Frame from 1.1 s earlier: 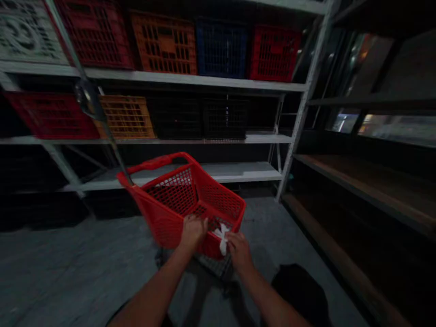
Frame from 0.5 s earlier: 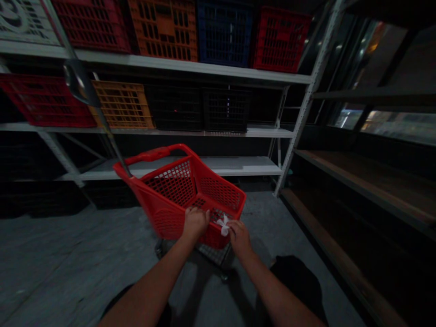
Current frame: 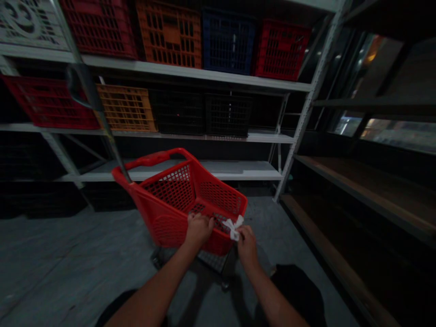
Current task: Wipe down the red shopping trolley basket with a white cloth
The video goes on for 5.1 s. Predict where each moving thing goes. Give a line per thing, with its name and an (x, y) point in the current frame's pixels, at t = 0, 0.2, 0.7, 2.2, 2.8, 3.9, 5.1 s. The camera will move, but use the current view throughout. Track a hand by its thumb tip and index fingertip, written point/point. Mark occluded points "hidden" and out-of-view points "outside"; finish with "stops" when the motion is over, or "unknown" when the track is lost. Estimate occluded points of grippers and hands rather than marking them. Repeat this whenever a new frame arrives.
red shopping trolley: (189, 207) (185, 208) (179, 216) (186, 218) (184, 219) (191, 217) (196, 229)
white cloth: (234, 227) (242, 211) (238, 221) (234, 226) (226, 224) (218, 240) (223, 210)
left hand: (213, 219)/(210, 225) (211, 222)/(208, 230) (199, 236)/(197, 244) (187, 233)/(186, 239) (217, 247)/(208, 254) (202, 252)/(193, 258) (182, 271)/(175, 278)
right hand: (240, 235)/(234, 234) (247, 217)/(242, 214) (240, 222)/(235, 223) (237, 230)/(232, 230) (230, 225)/(226, 224) (223, 243)/(221, 245) (227, 212)/(224, 213)

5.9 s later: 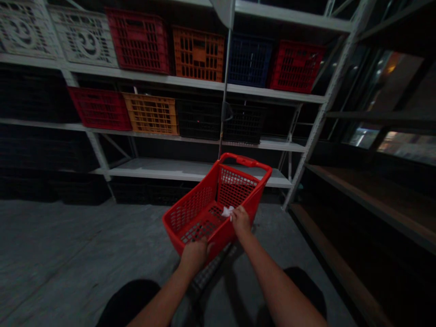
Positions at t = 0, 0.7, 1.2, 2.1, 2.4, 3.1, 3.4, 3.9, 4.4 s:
red shopping trolley: (213, 218) (214, 214) (211, 215) (203, 221) (196, 219) (192, 216) (191, 213) (192, 210) (190, 207)
white cloth: (228, 213) (228, 212) (239, 199) (261, 187) (248, 196) (236, 204) (254, 192) (240, 201) (232, 200)
right hand: (231, 216)/(226, 218) (234, 220)/(226, 214) (240, 205)/(234, 203) (265, 190)/(262, 191) (248, 199)/(245, 199) (236, 209)/(231, 209) (260, 197)/(256, 194) (249, 203)/(245, 203) (239, 201)/(236, 203)

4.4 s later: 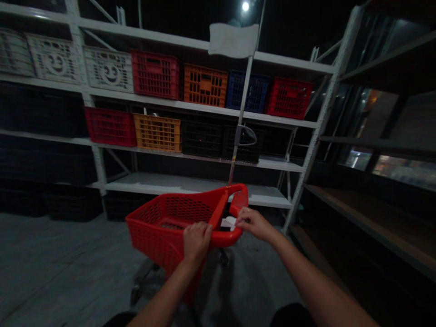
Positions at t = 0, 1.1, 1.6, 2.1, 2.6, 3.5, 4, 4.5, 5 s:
red shopping trolley: (187, 229) (188, 231) (191, 231) (194, 231) (192, 231) (195, 230) (197, 230) (201, 231) (202, 231)
white cloth: (230, 223) (230, 200) (239, 198) (230, 239) (227, 222) (204, 231) (215, 236) (241, 217) (234, 219)
left hand: (207, 227)/(208, 232) (186, 236)/(190, 240) (184, 234)/(189, 238) (189, 232)/(190, 238) (189, 232)/(191, 238) unknown
right hand: (238, 223)/(235, 226) (233, 198)/(230, 201) (241, 198)/(236, 200) (227, 240)/(229, 233) (228, 224)/(225, 217) (211, 245)/(212, 238) (221, 238)/(225, 235) (242, 226)/(244, 215) (232, 226)/(236, 211)

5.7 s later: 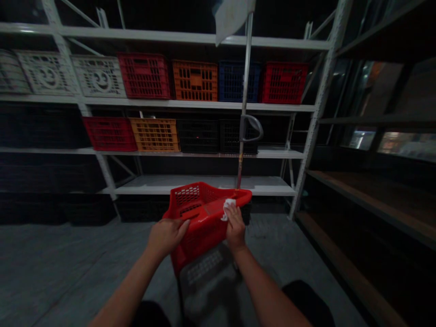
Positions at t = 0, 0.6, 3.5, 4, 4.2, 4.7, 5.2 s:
red shopping trolley: (201, 225) (196, 225) (196, 227) (194, 228) (193, 226) (188, 227) (183, 229)
white cloth: (228, 208) (231, 205) (235, 205) (225, 227) (250, 205) (231, 213) (223, 192)
left hand: (189, 221)/(183, 228) (194, 217)/(181, 223) (186, 224)/(169, 230) (180, 224)/(165, 228) (174, 224)/(163, 222) (222, 220)/(218, 215) (220, 223)/(209, 228)
right hand: (232, 219)/(224, 208) (235, 215)/(227, 205) (235, 219)/(236, 215) (235, 226)/(234, 221) (252, 214)/(249, 207) (232, 217)/(231, 209) (229, 186)/(223, 185)

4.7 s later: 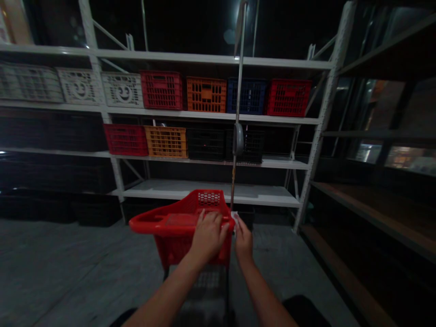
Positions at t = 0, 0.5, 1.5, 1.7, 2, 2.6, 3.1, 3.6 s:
red shopping trolley: (194, 229) (189, 231) (206, 226) stops
white cloth: (235, 219) (228, 198) (221, 210) (224, 216) (221, 201) (219, 202) (207, 201) (196, 212)
left hand: (226, 224)/(223, 220) (224, 227)/(214, 232) (215, 225)/(208, 227) (211, 225)/(204, 230) (209, 225)/(201, 230) (208, 226)/(201, 230) (196, 223)/(194, 224) (203, 233)/(191, 229)
right hand: (236, 223)/(235, 214) (234, 192)/(229, 190) (222, 209)/(222, 204) (225, 220)/(223, 206) (220, 200)/(219, 194) (218, 199)/(218, 199) (206, 196)/(206, 196) (194, 209)/(193, 210)

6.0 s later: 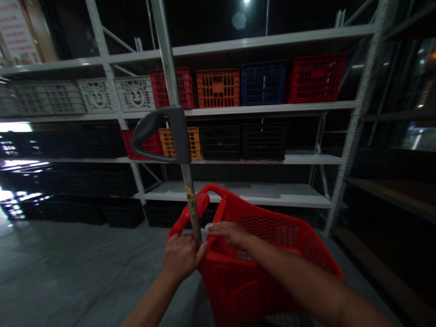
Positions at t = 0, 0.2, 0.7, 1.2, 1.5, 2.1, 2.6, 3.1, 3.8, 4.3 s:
red shopping trolley: (251, 256) (250, 255) (256, 257) (260, 261) (257, 261) (254, 264) (251, 259) (242, 253) (246, 249) (247, 247)
white cloth: hidden hidden hidden (221, 201) (214, 231) (243, 253) (264, 261) (248, 249) (268, 246) (214, 239)
left hand: (205, 242)/(195, 247) (205, 241)/(195, 246) (205, 247)/(194, 253) (205, 246)/(194, 252) (206, 242)/(195, 247) (206, 242)/(194, 246) (202, 239)/(191, 243) (201, 235)/(189, 240) (204, 232)/(193, 237) (203, 233)/(193, 238)

